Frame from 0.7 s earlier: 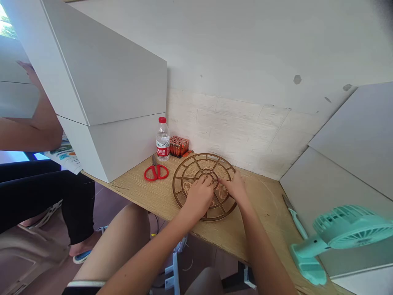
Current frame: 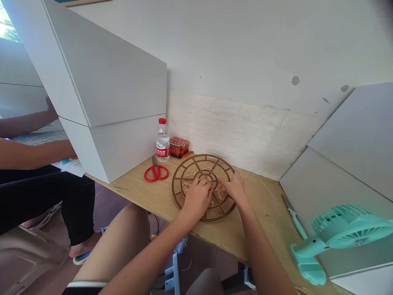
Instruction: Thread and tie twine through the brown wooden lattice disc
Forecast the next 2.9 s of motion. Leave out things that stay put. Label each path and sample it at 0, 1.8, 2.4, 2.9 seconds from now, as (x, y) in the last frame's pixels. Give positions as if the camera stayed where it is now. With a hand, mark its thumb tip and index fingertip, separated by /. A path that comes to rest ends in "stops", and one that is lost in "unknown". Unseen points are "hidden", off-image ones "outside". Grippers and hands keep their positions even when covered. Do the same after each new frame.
left hand: (211, 190)/(210, 193) (215, 186)/(214, 187) (208, 182)/(210, 184) (207, 186)/(213, 188)

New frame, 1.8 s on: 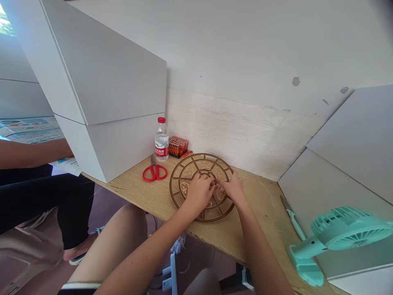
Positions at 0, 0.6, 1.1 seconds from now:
left hand: (214, 186)/(213, 188) (207, 182)/(209, 184) (206, 187)/(212, 189)

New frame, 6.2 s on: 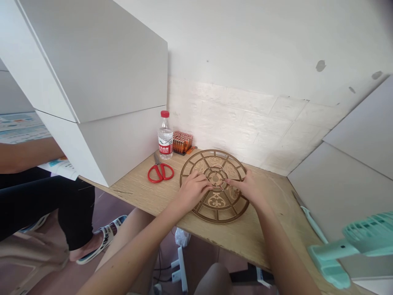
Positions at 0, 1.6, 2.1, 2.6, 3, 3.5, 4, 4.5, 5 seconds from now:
piece of tan twine: hidden hidden (192, 203) (197, 197) (202, 189) (206, 187) (207, 178) (236, 164) (253, 157)
left hand: (213, 188)/(211, 189) (208, 191)/(207, 187) (194, 204)/(193, 201) (209, 183)/(207, 186) (218, 184)/(215, 184) (223, 180)/(220, 183) (221, 165)/(219, 169) (213, 162)/(210, 165) (202, 166)/(195, 166)

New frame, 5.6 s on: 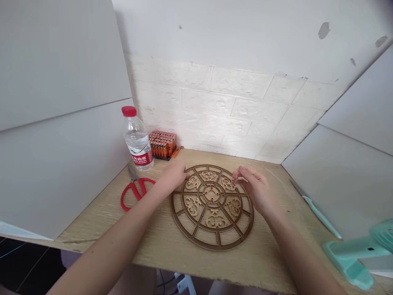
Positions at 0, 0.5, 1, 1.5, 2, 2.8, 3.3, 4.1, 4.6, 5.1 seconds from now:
brown wooden lattice disc: (212, 202) (212, 203) (213, 196) (218, 188) (220, 188) (221, 188) (222, 190) (219, 184) (214, 180) (221, 194)
piece of tan twine: (237, 179) (224, 181) (223, 180) (234, 172) (238, 171) (249, 161) (247, 167) (262, 173) (262, 170) (235, 180)
left hand: (190, 175)/(185, 174) (185, 175)/(185, 175) (194, 160)/(192, 163) (198, 157)/(208, 156) (196, 160)/(206, 156) (197, 160)/(204, 157) (199, 160)/(209, 152) (196, 156)/(201, 153) (191, 156)/(193, 154) (200, 164)/(203, 163)
right hand: (240, 169)/(235, 177) (225, 175)/(220, 182) (226, 175)/(218, 176) (239, 168)/(232, 162) (241, 169)/(240, 158) (248, 168)/(270, 147) (252, 164)/(246, 165) (265, 160)/(255, 169) (258, 164)/(263, 164) (237, 173)/(236, 163)

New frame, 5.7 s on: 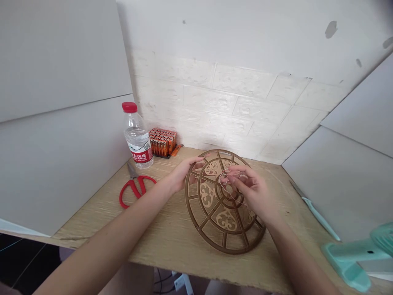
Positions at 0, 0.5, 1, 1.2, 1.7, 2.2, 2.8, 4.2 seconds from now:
piece of tan twine: (228, 182) (228, 183) (237, 197) (236, 200) (233, 203) (223, 212) stops
left hand: (205, 160)/(211, 160) (205, 160)/(211, 157) (205, 160)/(211, 161) (205, 160)/(211, 160) (205, 160)/(212, 158) (207, 160)/(212, 165) (207, 165)/(213, 167) (205, 166)/(210, 168)
right hand: (231, 176)/(230, 170) (231, 178)/(230, 172) (241, 169)/(232, 172) (235, 174)/(233, 169) (231, 176)/(231, 175) (223, 185)/(217, 179) (224, 187)/(214, 179) (230, 188)/(221, 190)

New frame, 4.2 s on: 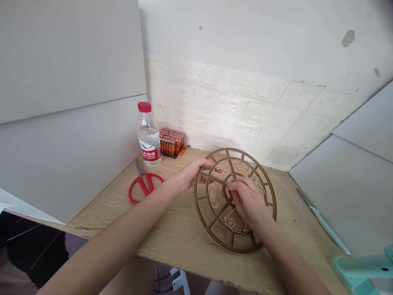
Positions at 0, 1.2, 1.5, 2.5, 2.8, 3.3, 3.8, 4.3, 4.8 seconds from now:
brown wooden lattice disc: (235, 198) (236, 199) (235, 204) (229, 189) (231, 188) (233, 187) (233, 186) (230, 181) (233, 182)
piece of tan twine: (229, 216) (229, 217) (234, 216) (230, 188) (232, 190) (235, 196) (232, 191) (234, 189) (238, 186)
left hand: (213, 167)/(218, 169) (213, 168)/(220, 159) (215, 168)/(220, 152) (220, 179)/(202, 163) (219, 180)/(201, 162) (222, 178)/(202, 160) stops
right hand: (237, 190)/(228, 192) (232, 189)/(230, 187) (237, 186)/(233, 180) (235, 187)/(225, 180) (236, 185)/(226, 180) (236, 185)/(227, 180) (236, 186)/(225, 181) (234, 185)/(230, 174) (243, 180)/(235, 175)

